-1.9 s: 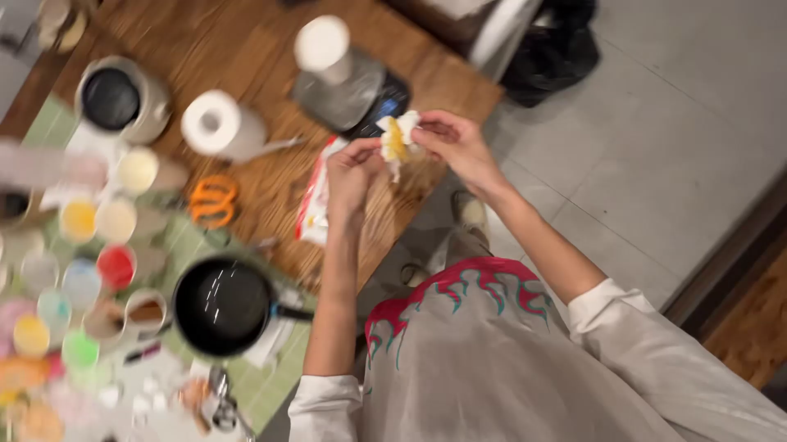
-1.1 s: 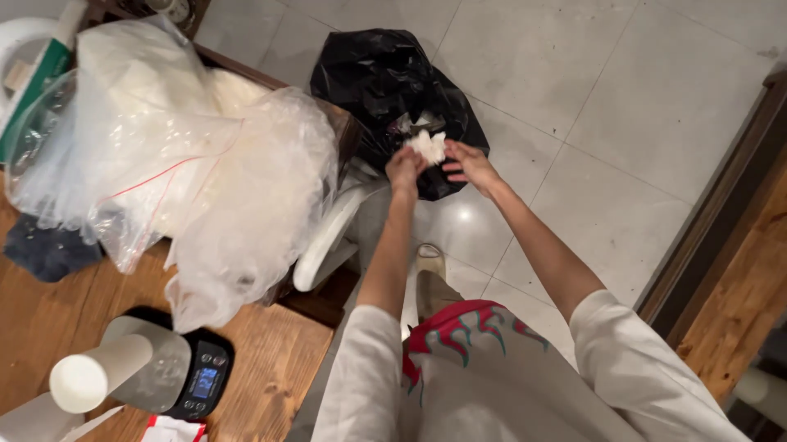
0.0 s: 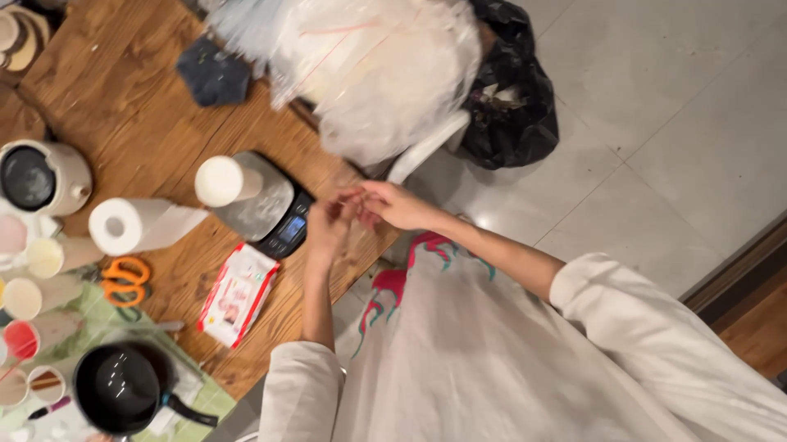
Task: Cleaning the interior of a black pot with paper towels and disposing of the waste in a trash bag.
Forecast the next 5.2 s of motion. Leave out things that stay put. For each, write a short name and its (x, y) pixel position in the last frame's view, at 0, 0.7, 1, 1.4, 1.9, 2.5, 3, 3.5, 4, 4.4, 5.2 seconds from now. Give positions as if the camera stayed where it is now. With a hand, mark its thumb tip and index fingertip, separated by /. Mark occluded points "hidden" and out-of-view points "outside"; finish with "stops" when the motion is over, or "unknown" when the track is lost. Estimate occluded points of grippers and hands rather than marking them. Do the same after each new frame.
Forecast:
white paper towel roll: (129, 225) (129, 225) (129, 225) (156, 215) (173, 235) (124, 249) (58, 267) (137, 256) (156, 240) stops
white paper towel piece: hidden hidden hidden hidden hidden hidden hidden (227, 319) (101, 395) (97, 401) (113, 361)
left hand: (357, 201)/(362, 193) (137, 261)/(135, 249) (103, 291)/(102, 282) (163, 294)/(159, 283) (156, 285)/(137, 274) (257, 341)/(259, 344) (101, 276)/(90, 269) (151, 306)/(174, 293) (61, 418)/(48, 409) (67, 413)/(68, 394) (137, 357)/(132, 354)
right hand: (365, 204)/(354, 206) (220, 177)/(226, 157) (170, 218)/(172, 208) (142, 207)/(162, 180) (206, 208)/(207, 207) (119, 25)/outside (81, 249)/(35, 240) (128, 237)/(104, 253) (113, 348)/(108, 320) (100, 389)/(97, 375) (202, 380)/(217, 387)

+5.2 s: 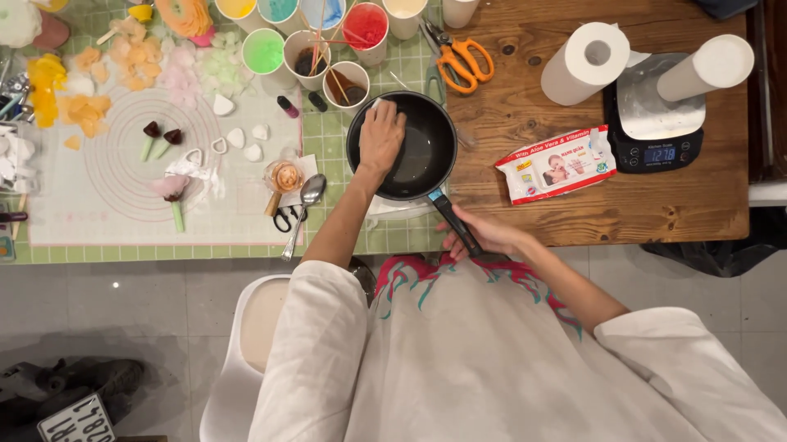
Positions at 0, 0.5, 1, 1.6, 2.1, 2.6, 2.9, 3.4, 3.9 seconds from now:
black pot with blue-trimmed handle: (402, 146) (403, 143) (397, 149) (396, 154) (393, 153) (390, 154) (391, 153) (384, 158) (388, 151)
white paper towel piece: (375, 107) (398, 147) (419, 158) (431, 157) (430, 167) (426, 175) (425, 174) (416, 178) (351, 150)
left hand: (395, 127)/(396, 119) (389, 155)/(397, 129) (411, 170)/(419, 144) (422, 170)/(433, 144) (425, 179)/(433, 156) (425, 184)/(430, 162) (426, 181)/(432, 166) (415, 166)/(418, 165) (378, 162)/(377, 165)
right hand: (457, 207)/(443, 222) (458, 210)/(461, 226) (456, 213)/(468, 230) (458, 214)/(466, 224) (458, 211)/(466, 218) (456, 211)/(464, 219) (458, 210)/(464, 215) (457, 211)/(461, 211) (457, 208)/(470, 217)

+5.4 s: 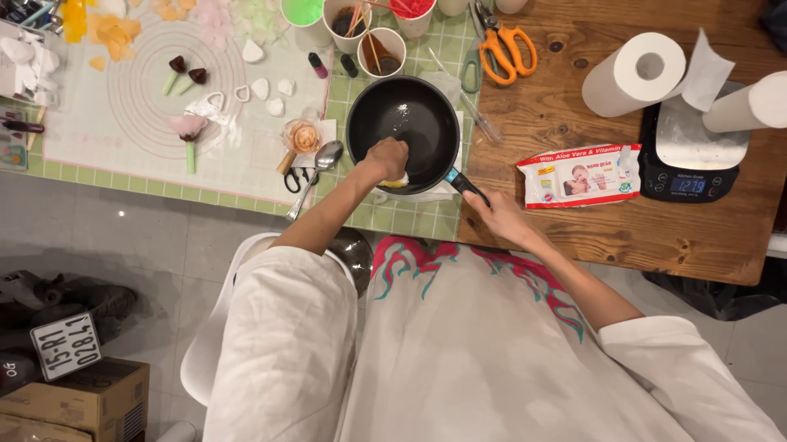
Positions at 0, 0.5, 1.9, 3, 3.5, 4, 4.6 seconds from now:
white paper towel piece: (395, 180) (401, 178) (413, 176) hidden hidden (415, 168) (431, 167)
left hand: (399, 162)/(399, 157) (403, 159)/(404, 163) (398, 186)/(422, 171) (382, 130)/(383, 124) (390, 153)/(397, 150) (403, 160)/(404, 156) (425, 168)/(435, 157)

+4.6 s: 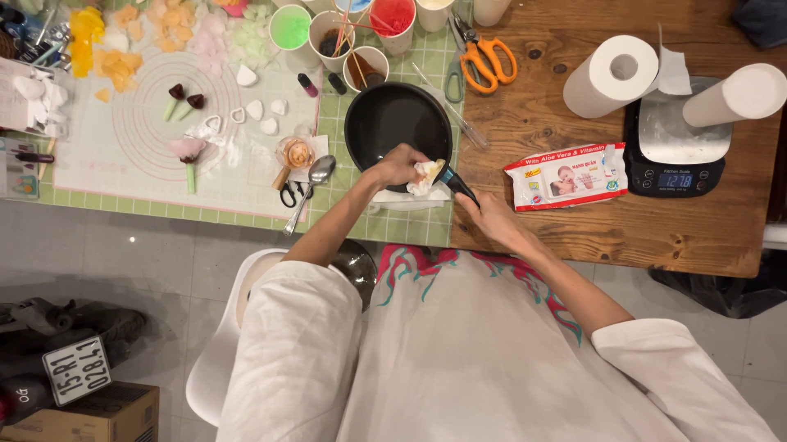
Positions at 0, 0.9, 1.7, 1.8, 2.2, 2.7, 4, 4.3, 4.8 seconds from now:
white paper towel piece: (425, 176) (421, 179) (442, 167) (436, 170) (421, 185) (427, 177) hidden (418, 175) (431, 174)
left hand: (420, 176)/(429, 165) (417, 185)/(426, 171) (433, 162)/(449, 157) (426, 166)/(444, 163) (413, 178)/(431, 180) (418, 175)/(428, 172) (390, 160)/(394, 159) (417, 172)/(414, 160) (428, 170)/(434, 165)
right hand: (459, 195)/(465, 200) (466, 190)/(472, 196) (474, 194)/(480, 201) (473, 194)/(482, 201) (473, 192)/(482, 200) (474, 195)/(480, 199) (468, 197)/(475, 199) (468, 194)/(473, 195) (468, 195)/(479, 204)

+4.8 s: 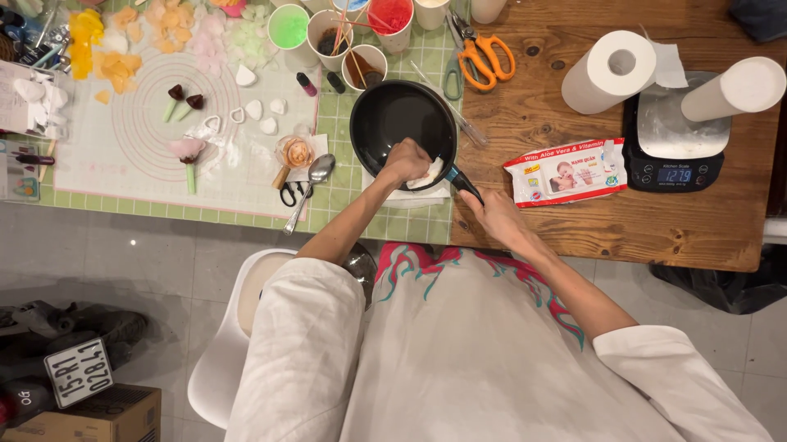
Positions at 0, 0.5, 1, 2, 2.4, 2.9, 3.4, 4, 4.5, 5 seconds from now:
white paper towel roll: (610, 71) (610, 71) (610, 71) (610, 71) (610, 71) (610, 71) (610, 71) (610, 71) (610, 71) (530, 85)
black pot with blue-trimmed handle: (403, 135) (406, 130) (413, 134) (411, 142) (393, 154) (395, 152) (355, 149) stops
white paper towel piece: (427, 173) (426, 150) (405, 131) (403, 127) (431, 155) (501, 138) (770, 262) outside hidden hidden
left hand: (424, 169)/(429, 164) (419, 155)/(432, 139) (401, 128)/(405, 127) (399, 128)/(398, 127) (431, 146)/(436, 142) (490, 142)/(509, 124) (759, 252)/(765, 250) outside (671, 178)/(677, 175) (484, 126)/(490, 117)
right hand: (463, 193)/(475, 202) (465, 188)/(476, 197) (467, 192)/(480, 214) (467, 194)/(483, 217) (451, 206)/(473, 227) (461, 200)/(462, 213) (703, 264)/(686, 257) outside/(763, 352) (725, 224)/(711, 219) (535, 70)/(559, 30)

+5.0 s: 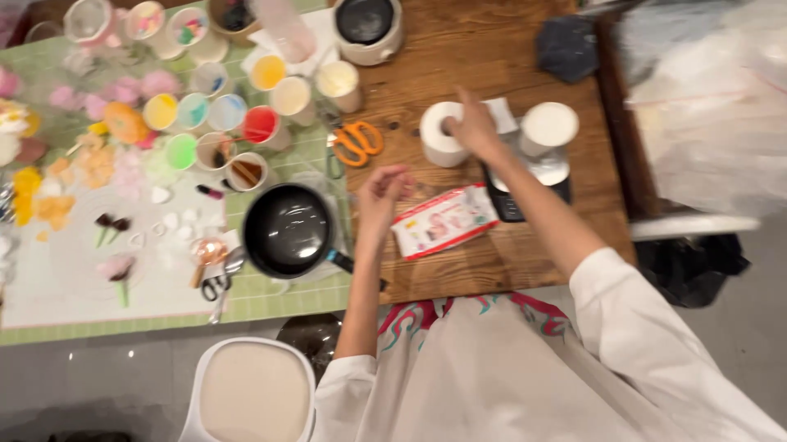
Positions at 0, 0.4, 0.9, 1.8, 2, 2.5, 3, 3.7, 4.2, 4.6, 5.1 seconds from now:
white paper towel roll: (445, 133) (454, 125) (467, 99) (399, 118) (407, 141) (425, 150) (415, 133) stops
white paper towel piece: hidden hidden hidden (448, 173) (443, 178) (351, 209) (263, 226) (316, 192) (353, 229) (306, 200) (350, 219)
left hand: (400, 177)/(405, 168) (415, 193)/(377, 150) (392, 177)/(402, 160) (408, 165)/(444, 174) (434, 171)/(442, 170) (308, 186)/(317, 181) (255, 222)/(240, 207) (326, 202)/(324, 187) (354, 226)/(356, 216) (304, 203)/(303, 194) (346, 224)/(349, 198)
right hand: (446, 119)/(458, 84) (452, 110)/(449, 108) (484, 97)/(488, 82) (420, 134)/(413, 111) (427, 151)/(411, 132) (436, 141)/(414, 108) (368, 255)/(372, 272) (363, 259)/(373, 272) stops

